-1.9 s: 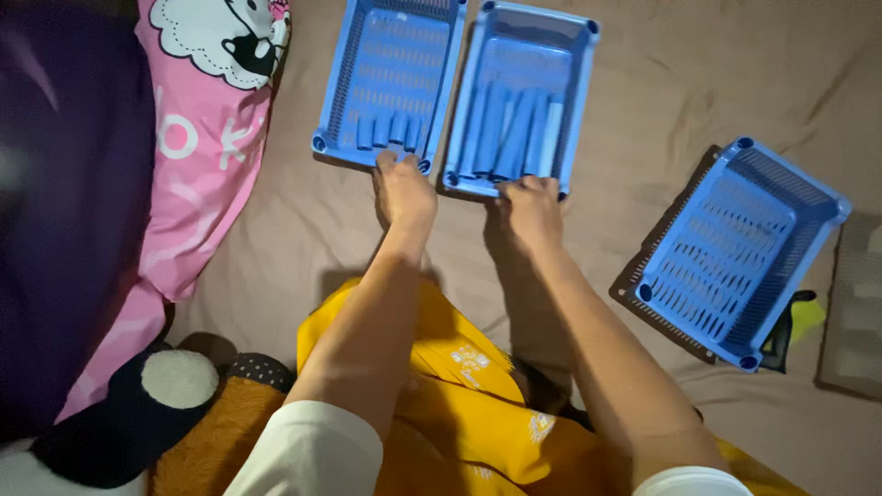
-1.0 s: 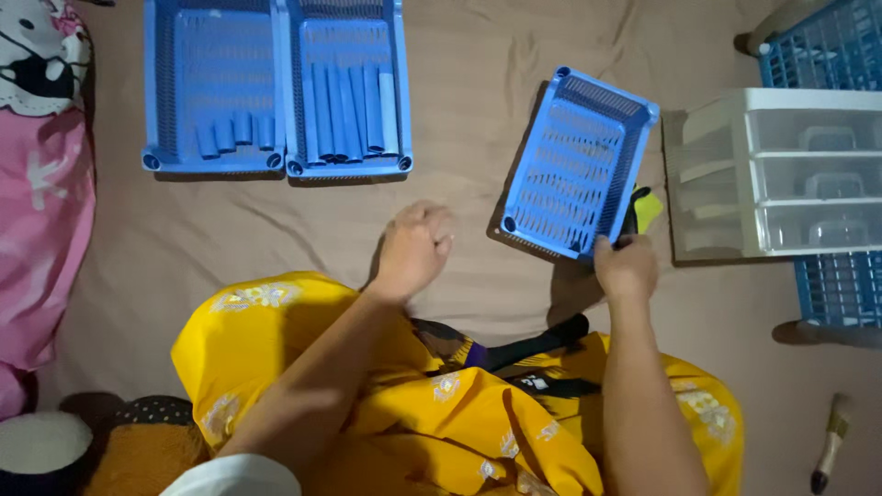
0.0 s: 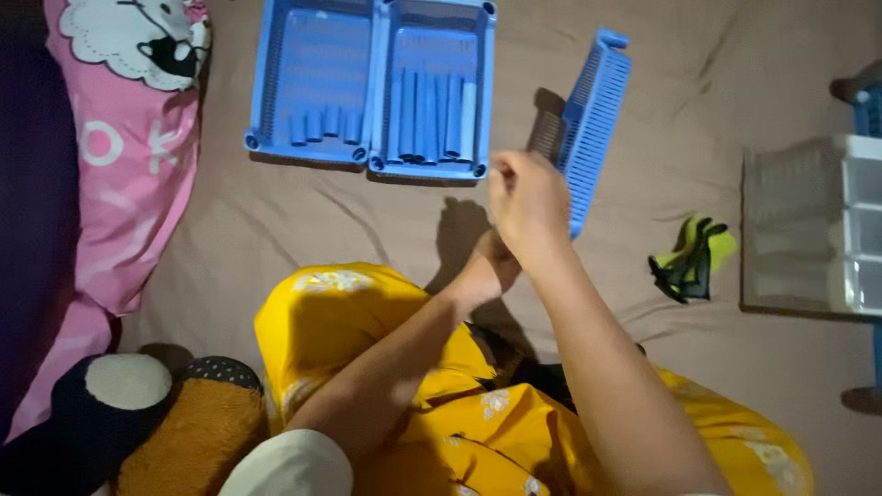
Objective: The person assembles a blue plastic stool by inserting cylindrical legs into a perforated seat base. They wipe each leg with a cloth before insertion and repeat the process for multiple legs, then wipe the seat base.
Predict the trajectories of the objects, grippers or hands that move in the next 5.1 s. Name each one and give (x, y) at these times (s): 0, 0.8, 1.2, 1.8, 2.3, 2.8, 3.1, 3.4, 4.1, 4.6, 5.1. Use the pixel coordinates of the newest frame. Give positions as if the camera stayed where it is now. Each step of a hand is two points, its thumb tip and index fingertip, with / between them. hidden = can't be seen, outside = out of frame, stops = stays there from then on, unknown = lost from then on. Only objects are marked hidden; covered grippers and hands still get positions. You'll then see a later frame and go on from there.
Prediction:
blue perforated seat base: (586, 135) (560, 136) (576, 115) (576, 194) (559, 182) stops
blue cylindrical leg: (453, 116) (437, 106) (494, 64) (645, 195) (549, 222) (544, 223) (551, 250) (541, 252) (541, 246) (547, 249) (527, 241)
yellow-green and black cloth: (692, 258) (692, 258) (692, 258) (692, 258) (707, 231) (623, 223) (596, 219) (574, 239) (571, 242) (608, 226) (565, 263)
left hand: (534, 251)/(541, 230) (536, 255)/(546, 233) (529, 234)/(534, 210) (569, 297)/(569, 263) (536, 227)/(539, 230) (530, 232)/(535, 214) (533, 251)/(543, 239) (522, 237)/(538, 228) (525, 234)/(540, 226) (526, 242)/(543, 242) (512, 229)/(529, 236)
right hand: (496, 175)/(499, 162) (424, 140)/(435, 115) (520, 121)/(533, 105) (640, 239)/(643, 229) (695, 234)/(740, 234) (629, 231)/(638, 191) (572, 235)/(583, 201) (562, 258)/(567, 225) (553, 263)/(556, 229) (579, 243)/(588, 209) (536, 283)/(535, 249)

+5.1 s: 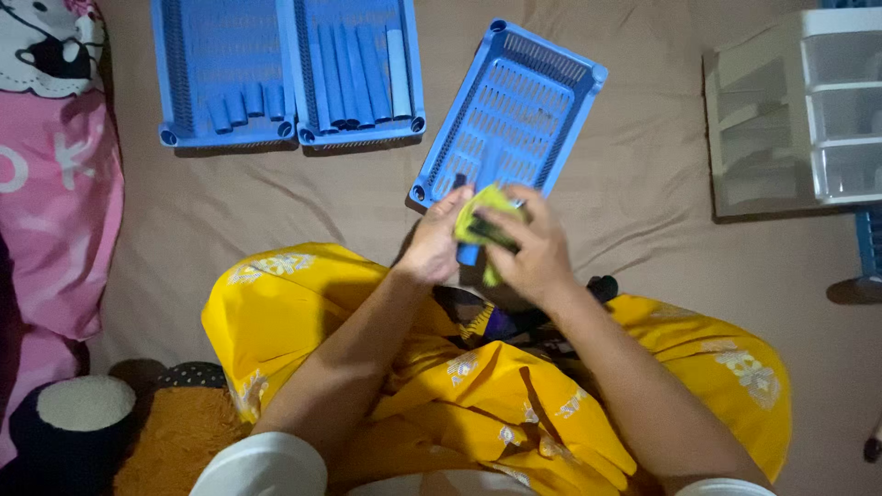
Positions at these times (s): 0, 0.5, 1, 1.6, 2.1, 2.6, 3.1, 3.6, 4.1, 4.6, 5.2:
blue perforated seat base: (509, 131) (509, 131) (509, 131) (509, 131) (509, 131) (499, 137) (492, 91) (477, 92) (486, 95) (496, 96) (503, 97)
blue cylindrical leg: (480, 201) (482, 194) (485, 215) (448, 186) (478, 191) (587, 149) (610, 136) (558, 177) (613, 136) (576, 173) (576, 182)
yellow-green and black cloth: (488, 225) (476, 239) (513, 185) (598, 176) (623, 205) stops
left hand: (465, 191)/(485, 195) (463, 188)/(479, 178) (470, 197)/(493, 199) (434, 172)/(454, 172) (473, 197)/(470, 175) (483, 248)/(503, 233) (456, 177)/(456, 166) (451, 188)/(446, 170) (463, 188)/(456, 168) (483, 198)/(481, 168) (485, 201)/(486, 161)
right hand: (492, 245)/(482, 210) (485, 255)/(470, 224) (515, 204)/(515, 160) (592, 188)/(605, 150) (501, 213)/(514, 187) (571, 177)/(578, 170) (616, 174)/(613, 149) (590, 191)/(594, 173) (614, 179)/(611, 170) (552, 184)/(559, 169) (543, 188)/(553, 177)

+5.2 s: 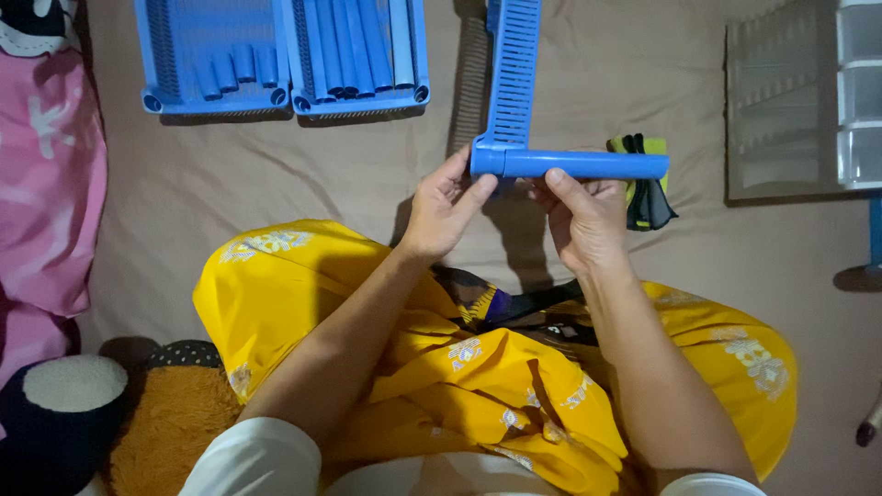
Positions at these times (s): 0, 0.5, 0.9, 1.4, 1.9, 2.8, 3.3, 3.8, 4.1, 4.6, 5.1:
blue perforated seat base: (511, 74) (509, 76) (499, 78) (498, 81) (498, 92) (499, 91) (499, 90) (500, 89) (501, 90) (507, 86) (493, 73)
blue cylindrical leg: (584, 165) (580, 175) (571, 176) (557, 176) (556, 185) (560, 183) (558, 184) (556, 183) (550, 184) (557, 186) (543, 175)
left hand: (489, 183)/(492, 142) (488, 181)/(493, 151) (508, 198)/(458, 109) (510, 192)/(467, 111) (512, 197)/(476, 132) (515, 203)/(473, 135) (512, 204)/(476, 133) (513, 206)/(477, 135) (514, 209)/(476, 133) (499, 179)/(484, 134) (463, 158)/(470, 125)
right hand: (550, 171)/(561, 160) (555, 177)/(569, 166) (562, 175)/(557, 163) (631, 159)/(627, 139) (582, 190)/(586, 175) (583, 191)/(591, 180) (579, 186)/(585, 173) (579, 185)/(585, 173) (573, 188)/(579, 177) (601, 180)/(596, 160) (612, 170)/(589, 175)

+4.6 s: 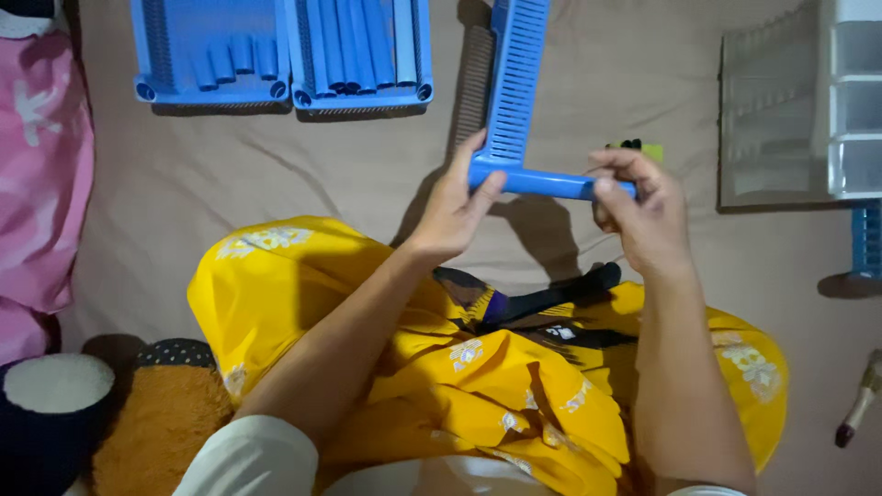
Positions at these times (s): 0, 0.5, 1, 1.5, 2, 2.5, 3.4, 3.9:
blue perforated seat base: (513, 80) (497, 67) (515, 65) (545, 111) (533, 90) (531, 72) (540, 75) (540, 75)
blue cylindrical leg: (561, 185) (546, 173) (532, 188) (527, 149) (470, 160) (482, 151) (492, 151) (492, 151)
light blue cylindrical leg: (404, 40) (404, 40) (404, 40) (404, 40) (404, 40) (404, 40) (404, 40) (400, 59)
left hand: (501, 176)/(486, 129) (464, 153)/(472, 119) (473, 160)/(475, 127) (462, 156)/(486, 143) (461, 187)/(459, 162) (467, 188)/(476, 144) (417, 106)/(400, 101) (417, 108)/(402, 92)
right hand: (603, 179)/(599, 159) (615, 170)/(591, 174) (583, 194)/(562, 197) (579, 171)/(590, 156) (560, 176)/(582, 147) (555, 176)/(589, 136) (509, 195)/(509, 194) (416, 215)/(418, 213)

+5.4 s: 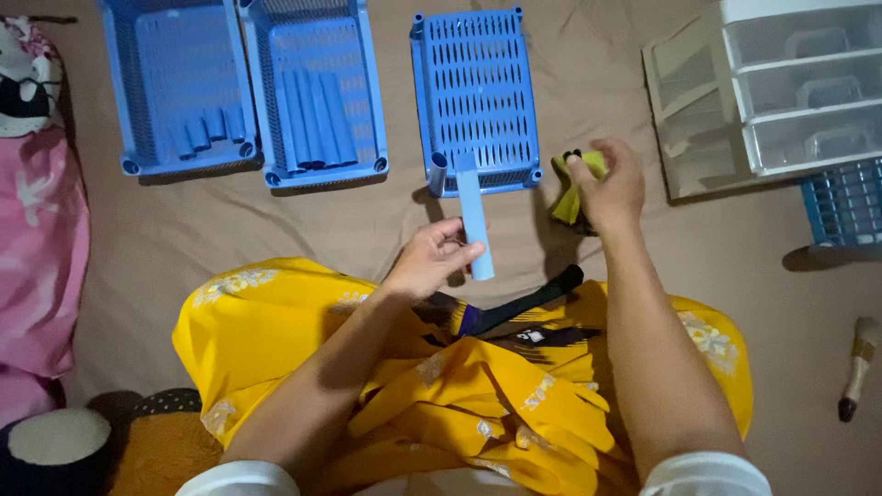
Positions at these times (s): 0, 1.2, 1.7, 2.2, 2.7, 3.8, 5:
light blue cylindrical leg: (473, 218) (468, 232) (455, 228) (464, 238) (458, 228) stops
yellow-green and black cloth: (579, 187) (484, 219) (540, 209) (464, 249) (474, 243) (471, 236) (476, 225)
left hand: (476, 251)/(480, 235) (451, 221)/(468, 234) (445, 213)/(464, 214) (456, 232)/(466, 227) (444, 218)/(465, 217) stops
right hand: (572, 163)/(594, 148) (489, 241)/(483, 205) (530, 221)/(539, 186) (474, 265)/(461, 232) (475, 268)/(471, 235) (479, 251)/(480, 225) (481, 247)/(485, 216)

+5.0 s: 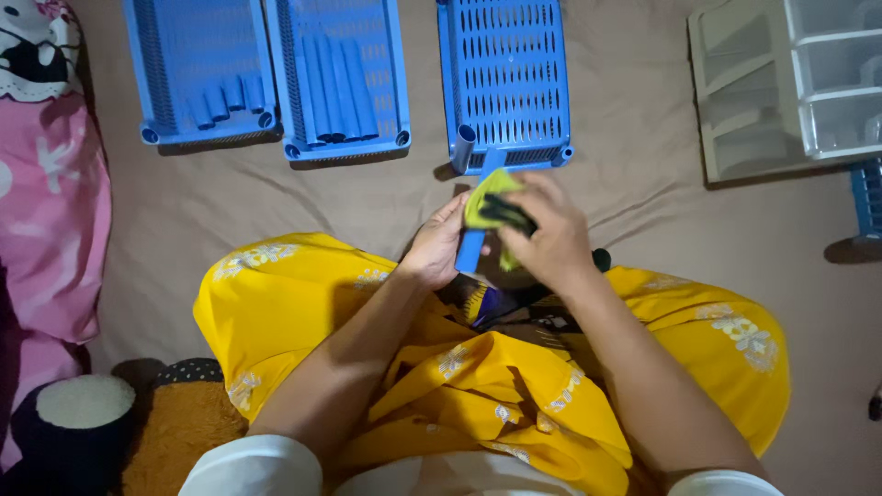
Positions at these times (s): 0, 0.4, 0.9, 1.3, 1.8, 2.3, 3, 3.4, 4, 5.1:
blue perforated seat base: (506, 76) (506, 76) (506, 76) (506, 76) (506, 76) (506, 76) (506, 76) (506, 76) (498, 73) (488, 87)
blue cylindrical leg: (463, 147) (463, 147) (463, 147) (463, 147) (463, 147) (463, 147) (463, 147) (463, 147) (450, 146) (389, 25)
light blue cylindrical leg: (481, 212) (474, 197) (488, 178) (498, 201) (484, 154) (487, 196) (483, 185) (413, 144) (540, 133) (506, 144)
yellow-green and black cloth: (498, 208) (483, 256) (490, 243) (542, 174) (498, 215) (538, 167) (508, 196) (617, 171) (622, 187) (622, 187)
left hand: (462, 201)/(484, 199) (455, 191)/(475, 190) (472, 176)/(486, 164) (488, 177)/(506, 178) (466, 144)/(492, 142) (480, 183)/(491, 162) (473, 174)/(484, 151) (396, 143)/(400, 120) (479, 174)/(473, 149) (461, 175)/(466, 162)
right hand: (502, 231)/(507, 199) (491, 274)/(481, 247) (497, 260)/(495, 231) (531, 191)/(544, 161) (502, 231)/(505, 199) (524, 184)/(539, 152) (513, 208)/(517, 172) (616, 153)/(634, 142) (528, 169)/(539, 147) (477, 172)/(498, 165)

